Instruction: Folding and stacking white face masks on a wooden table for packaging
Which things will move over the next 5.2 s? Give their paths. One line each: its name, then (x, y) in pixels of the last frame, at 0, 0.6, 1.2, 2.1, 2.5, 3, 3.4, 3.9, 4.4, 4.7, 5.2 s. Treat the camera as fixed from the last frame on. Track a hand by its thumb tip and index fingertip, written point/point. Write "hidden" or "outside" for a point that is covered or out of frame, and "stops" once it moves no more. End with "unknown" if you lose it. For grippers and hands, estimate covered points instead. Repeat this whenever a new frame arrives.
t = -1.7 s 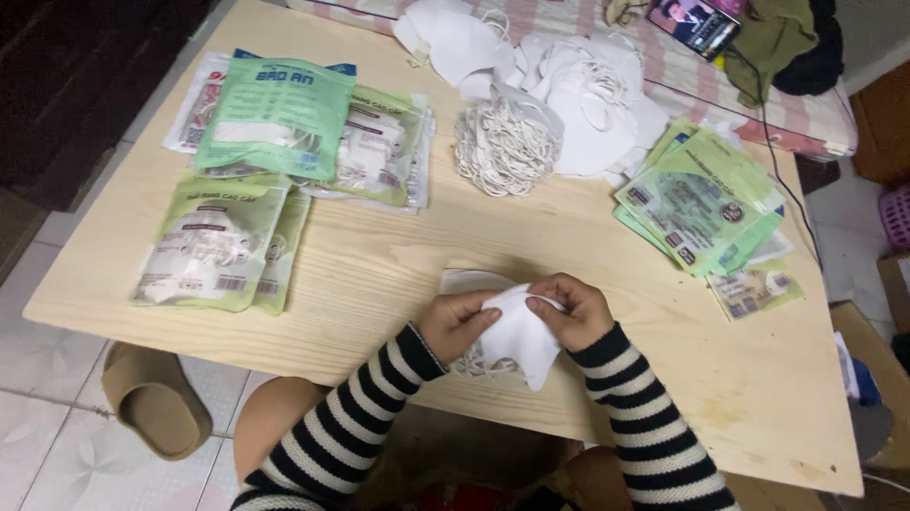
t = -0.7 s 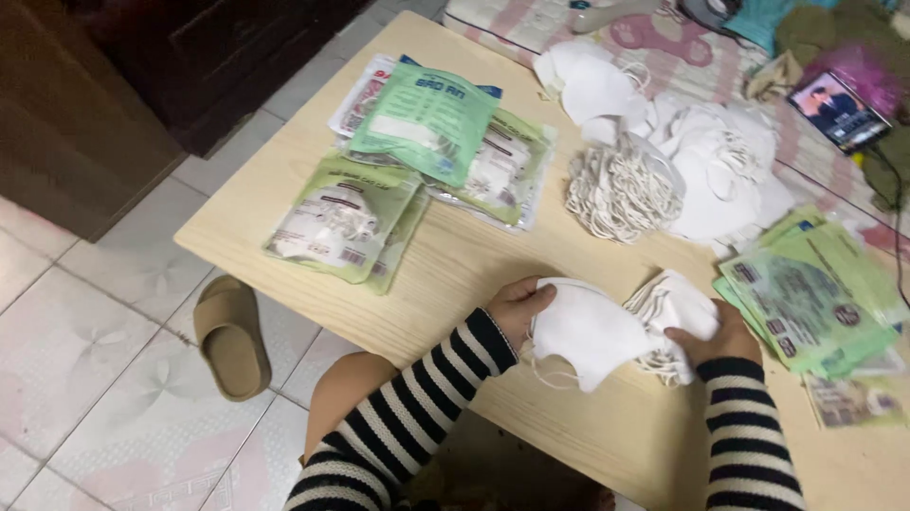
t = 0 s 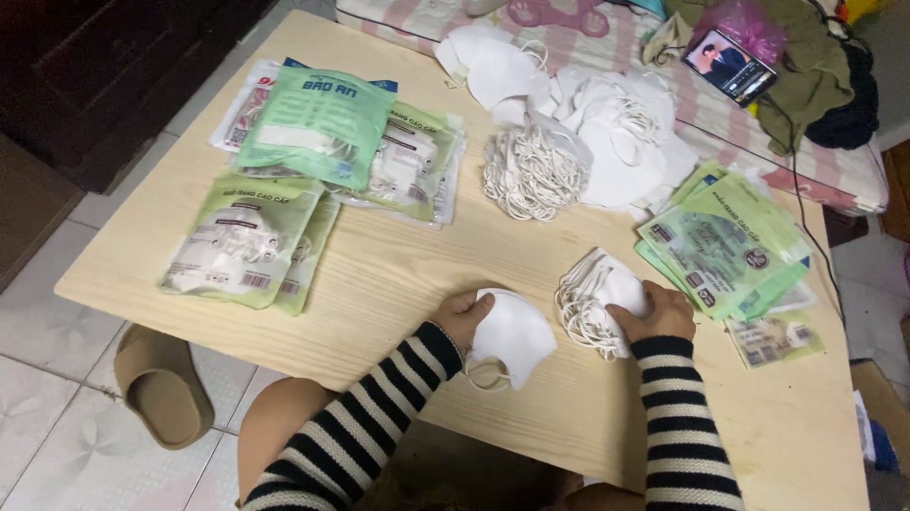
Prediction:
stack of white face masks: (600, 299) (629, 296) stops
left hand: (495, 292)/(501, 301) (493, 297)/(500, 288) (513, 314)/(518, 309) (497, 311)/(502, 303) (492, 309)/(497, 301) (509, 309)/(519, 307) (504, 318)/(508, 320) (496, 307)/(500, 306) stops
right hand: (610, 307)/(645, 284) (612, 297)/(630, 287) (549, 308)/(561, 296) (615, 313)/(639, 302) (619, 303)/(644, 296) (524, 335)/(536, 328) (525, 329)/(532, 314) (622, 311)/(648, 297) (625, 313)/(649, 294) (623, 312)/(643, 287) (635, 301)/(643, 294)

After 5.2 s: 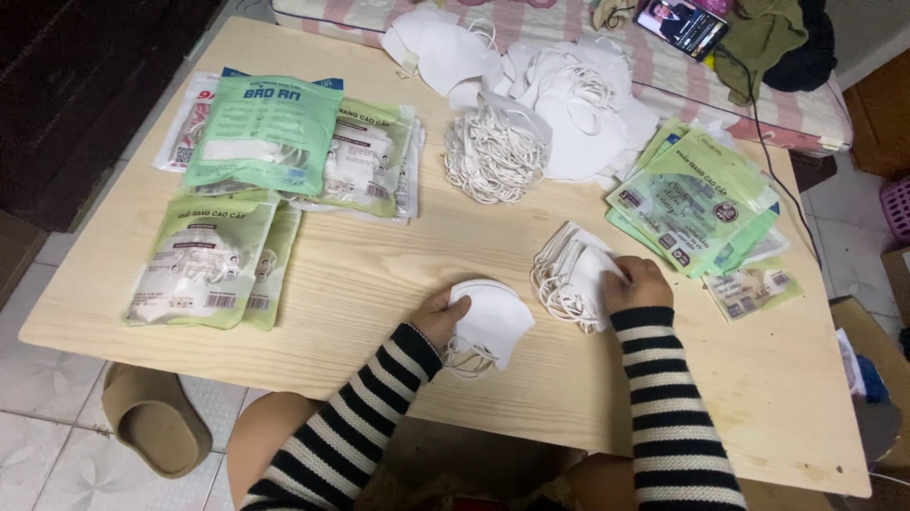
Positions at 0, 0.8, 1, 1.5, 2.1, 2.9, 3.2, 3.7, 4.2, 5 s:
left hand: (470, 295)/(477, 294) (486, 300)/(493, 304) (476, 295)/(485, 298) (472, 297)/(478, 298) (477, 289)/(482, 292) (476, 297)/(482, 295) (480, 298)/(482, 294) (471, 295)/(475, 292) (478, 288)/(486, 288) (471, 307)/(492, 297)
right hand: (610, 271)/(616, 263) (503, 312)/(508, 294) (545, 281)/(552, 266) (591, 285)/(619, 257) (540, 293)/(543, 281) (589, 269)/(608, 248) (588, 279)/(612, 258) (576, 270)/(587, 258) (513, 305)/(519, 297) (585, 275)/(614, 252)

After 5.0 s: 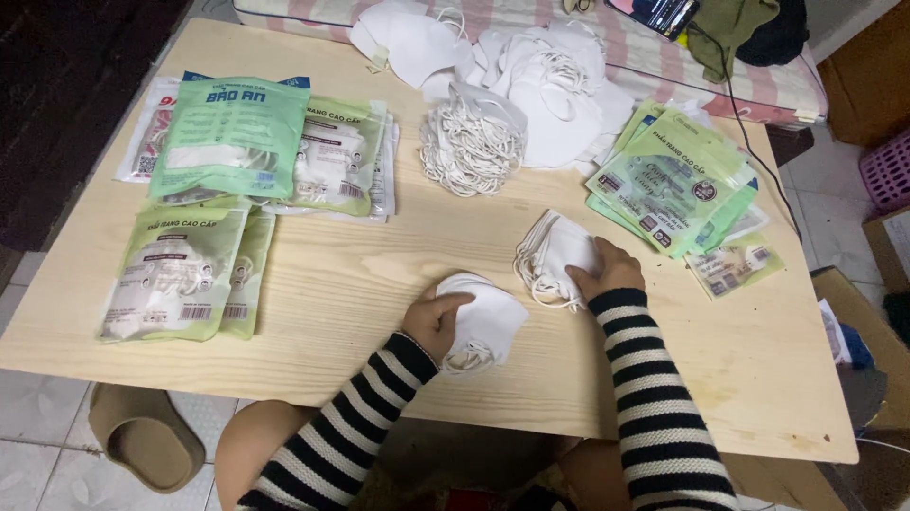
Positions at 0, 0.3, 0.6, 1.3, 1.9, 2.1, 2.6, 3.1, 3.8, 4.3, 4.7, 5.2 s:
left hand: (455, 305)/(475, 294) (457, 301)/(469, 291) (460, 292)/(465, 288) (454, 293)/(457, 294) (453, 293)/(455, 296) (454, 293)/(457, 296) (450, 293)/(454, 297) (457, 290)/(460, 293) (454, 291)/(462, 293) (461, 296)/(472, 298) stops
right hand: (570, 265)/(598, 239) (574, 267)/(595, 250) (591, 251)/(601, 251) (536, 273)/(537, 262) (580, 266)/(600, 242) (593, 255)/(603, 249) (534, 282)/(536, 274) (538, 265)/(538, 258) (593, 246)/(599, 242) (510, 299)/(514, 289) (541, 269)/(545, 256) (582, 266)/(607, 237)

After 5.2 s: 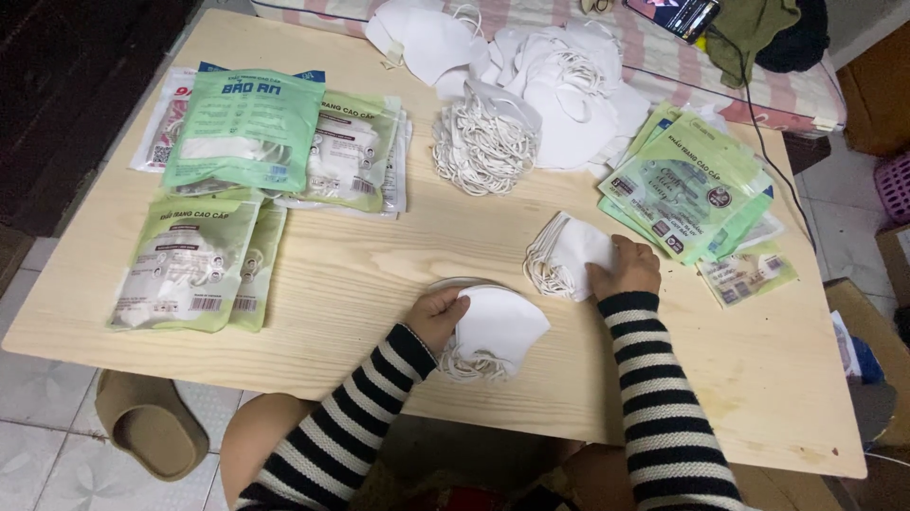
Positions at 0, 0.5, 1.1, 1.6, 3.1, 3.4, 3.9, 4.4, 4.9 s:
right hand: (591, 267)/(617, 240) (595, 245)/(603, 243) (516, 290)/(520, 282) (583, 266)/(613, 239) (579, 267)/(610, 241) (595, 248)/(602, 243) (523, 296)/(526, 292) (564, 263)/(566, 258) (582, 266)/(611, 246)

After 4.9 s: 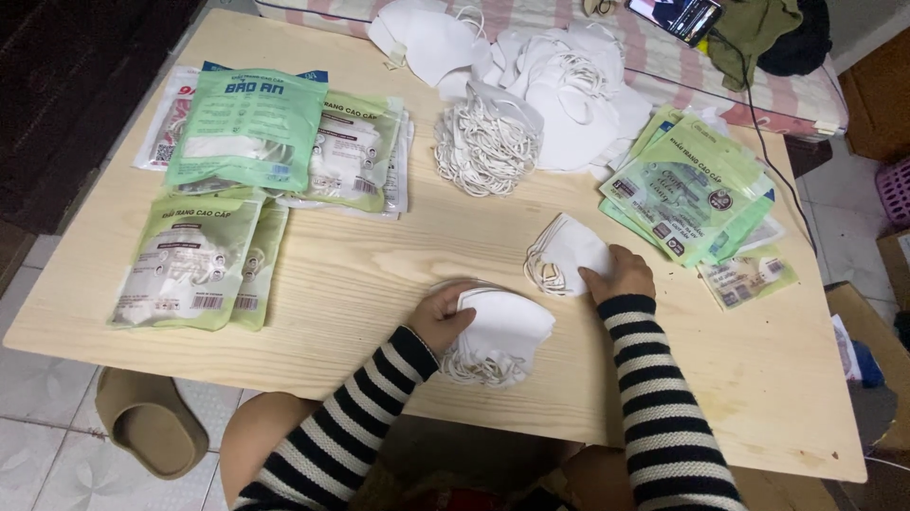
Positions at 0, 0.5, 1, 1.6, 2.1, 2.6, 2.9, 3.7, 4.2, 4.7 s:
stack of white face masks: (500, 331) (496, 330) (492, 331) (489, 332) (497, 329) (437, 323) stops
stack of white face masks: (566, 255) (566, 255) (566, 255) (566, 255) (566, 255) (557, 257) (558, 262) (610, 233) (559, 230) (559, 230)
small bunch of white face masks: hidden hidden hidden hidden hidden (460, 301) (438, 325) (433, 249) (457, 272) (451, 276)
left hand: (473, 309)/(478, 282) (475, 308)/(489, 300) (471, 287)/(484, 298) (470, 287)/(479, 291) (475, 297)/(478, 293) (417, 259)/(434, 265) (395, 282)/(416, 282) (406, 227)/(415, 217) (414, 231)/(427, 220) (420, 241)/(437, 232)
right hand: (585, 269)/(614, 249) (602, 255)/(610, 256) (548, 289)/(554, 276) (569, 272)/(572, 262) (526, 297)/(527, 291) (568, 262)/(601, 239) (575, 269)/(603, 248) (652, 225)/(672, 222) (494, 246)/(501, 235) (481, 245)/(488, 236)

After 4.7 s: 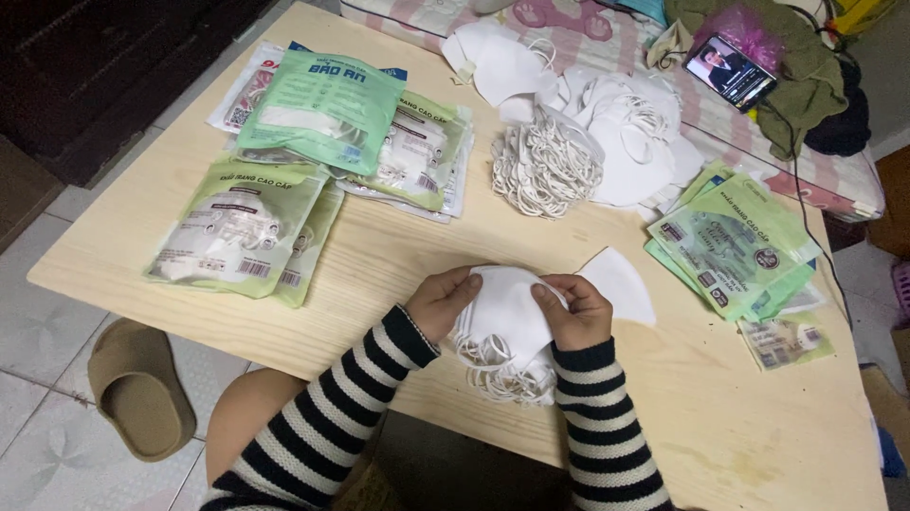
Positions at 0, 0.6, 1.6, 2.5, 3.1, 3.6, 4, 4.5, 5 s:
stack of white face masks: (515, 378) (515, 378) (515, 378) (515, 378) (595, 314) (620, 306) (648, 304) stops
small bunch of white face masks: (502, 314) (508, 312) (475, 283) (469, 265) (482, 287) (505, 318) (492, 319) (506, 325) (512, 331)
left hand: (480, 273)/(496, 266) (472, 265)/(488, 259) (447, 254)/(453, 243) (438, 241)/(443, 228) (460, 252)/(462, 248) (486, 285)/(487, 276) (490, 287)/(496, 281) (494, 295)/(498, 286) (492, 307)/(486, 254)
right hand: (536, 287)/(545, 279) (554, 288)/(559, 277) (629, 288)/(639, 283) (546, 290)/(553, 264) (589, 312)/(601, 279) (640, 292)/(650, 279) (571, 299)/(580, 283) (544, 283)/(552, 271) (627, 303)/(659, 284)

